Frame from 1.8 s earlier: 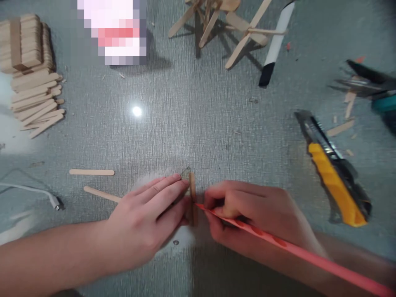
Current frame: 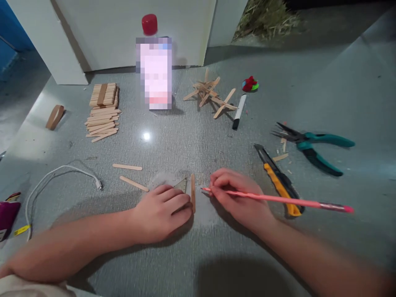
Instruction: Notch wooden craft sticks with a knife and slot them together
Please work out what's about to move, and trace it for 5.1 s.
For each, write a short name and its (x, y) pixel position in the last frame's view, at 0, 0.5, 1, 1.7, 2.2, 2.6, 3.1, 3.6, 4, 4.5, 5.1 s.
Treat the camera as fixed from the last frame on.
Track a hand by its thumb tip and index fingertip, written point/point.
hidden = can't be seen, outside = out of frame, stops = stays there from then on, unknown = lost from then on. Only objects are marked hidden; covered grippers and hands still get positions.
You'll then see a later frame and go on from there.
pink pencil: (275, 199) (252, 202) (266, 191) (210, 159) stops
yellow utility knife: (280, 181) (280, 181) (280, 181) (271, 170) (283, 180) (315, 208) (236, 219) (240, 209) (243, 209) (228, 208) (222, 205)
wooden craft stick: (193, 193) (195, 193) (194, 194) (193, 190) (195, 196) (195, 197) (189, 187) stops
left hand: (188, 214)/(189, 211) (190, 226)/(193, 220) (190, 225)/(195, 218) (186, 238)/(197, 205) (183, 235)/(199, 206) (185, 229)/(198, 197) (178, 202)/(185, 180) (177, 193)/(185, 177) (178, 192)/(184, 177) (178, 189)/(187, 177) (178, 187)/(188, 178)
right hand: (211, 186)/(216, 196) (206, 199)/(211, 204) (213, 190)/(216, 191) (268, 179)/(275, 170) (276, 179)/(291, 164) (302, 226)/(291, 172) (214, 194)/(208, 184) (212, 185)/(206, 178) (205, 183)/(204, 178) (199, 190)/(195, 188) (199, 189)/(187, 182)

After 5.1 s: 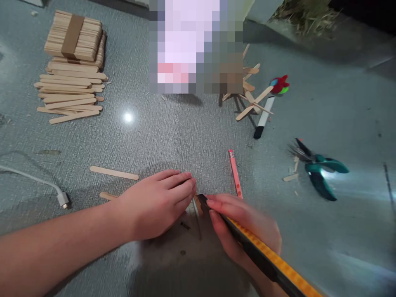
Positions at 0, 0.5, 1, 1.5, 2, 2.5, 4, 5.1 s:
yellow utility knife: (260, 252) (255, 251) (255, 252) (253, 252) (251, 250) (246, 249) (239, 255) (239, 258)
left hand: (186, 207)/(196, 192) (187, 206)/(197, 192) (187, 206)/(196, 192) (188, 206)/(193, 195) (187, 207)/(190, 196) (187, 208)/(188, 199) (189, 210)/(186, 201) (190, 205)/(192, 195)
right hand: (214, 212)/(205, 206) (213, 210)/(207, 208) (214, 211)/(206, 209) (212, 211)/(206, 209) (217, 220)/(207, 207) (214, 213)/(206, 208) (212, 215)/(205, 216) (213, 220)/(208, 220)

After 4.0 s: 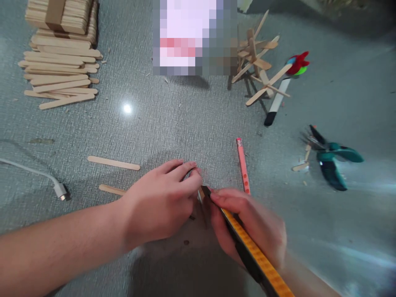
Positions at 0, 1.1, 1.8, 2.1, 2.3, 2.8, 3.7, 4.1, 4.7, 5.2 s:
yellow utility knife: (246, 246) (245, 248) (246, 248) (260, 246) (260, 245) (255, 247) (255, 255) (266, 257) (270, 256) (260, 260)
left hand: (192, 200)/(189, 191) (193, 196)/(196, 185) (194, 197)/(195, 186) (194, 197)/(193, 190) (194, 199)/(192, 191) (198, 199)/(195, 190) (198, 197)/(194, 190) (195, 198)/(192, 189) (196, 199)/(191, 193) (198, 196)/(194, 190)
right hand: (216, 205)/(210, 206) (218, 210)/(213, 211) (217, 210)/(214, 210) (225, 210)/(222, 205) (221, 207)/(217, 203) (218, 205)/(213, 202) (219, 208)/(216, 211) (222, 212)/(220, 208) (218, 204)/(216, 200) (214, 205)/(210, 204)

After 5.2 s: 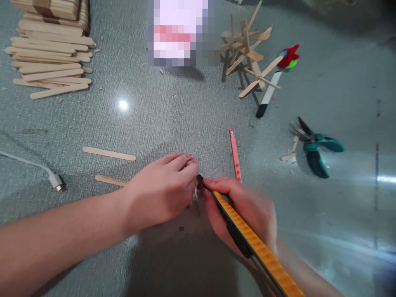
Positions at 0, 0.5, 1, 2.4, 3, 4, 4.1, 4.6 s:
yellow utility knife: (247, 238) (250, 238) (260, 237) (250, 241) (257, 237) (249, 242) (251, 243) (255, 244)
right hand: (208, 192)/(204, 191) (210, 196)/(206, 194) (210, 192)/(207, 187) (212, 200)/(207, 194) (210, 193)/(207, 187) (207, 196)/(203, 193) stops

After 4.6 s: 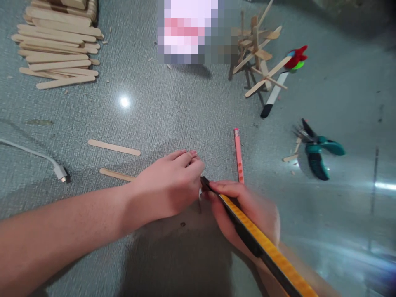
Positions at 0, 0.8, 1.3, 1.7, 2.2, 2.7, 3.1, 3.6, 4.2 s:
yellow utility knife: (257, 239) (265, 235) (265, 234) (254, 237) (262, 242) (266, 238) (264, 238) (260, 243) (279, 238)
right hand: (212, 194)/(208, 191) (213, 191)/(211, 184) (214, 190)/(211, 183) (211, 190)/(207, 185) (211, 194)/(208, 189) (215, 192)/(213, 186) (212, 191)/(210, 184) (211, 193)/(209, 189) (228, 198)/(225, 192)

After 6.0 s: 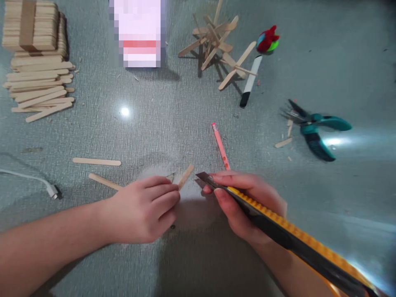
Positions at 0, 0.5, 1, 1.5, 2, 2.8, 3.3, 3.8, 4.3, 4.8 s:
yellow utility knife: (285, 231) (273, 235) (258, 229) (252, 226) (251, 227) (232, 230) (233, 232) (241, 229) stops
wooden craft stick: (184, 178) (188, 197) (187, 186) stops
left hand: (178, 208)/(173, 213) (176, 208)/(178, 202) (174, 195)/(184, 181) (172, 197)/(184, 182) (174, 195)/(185, 181) (176, 196)/(183, 183) (171, 197)/(178, 186) (172, 198)/(177, 190) (175, 196)/(180, 187) (175, 195)/(182, 185)
right hand: (216, 190)/(214, 183) (209, 195)/(204, 190) (206, 196)/(199, 190) (204, 196)/(198, 191) (202, 195)/(198, 191) (200, 199)/(192, 197) (202, 202)/(194, 199) (209, 203)/(200, 195) (203, 198)/(193, 192) (203, 198)/(194, 193)

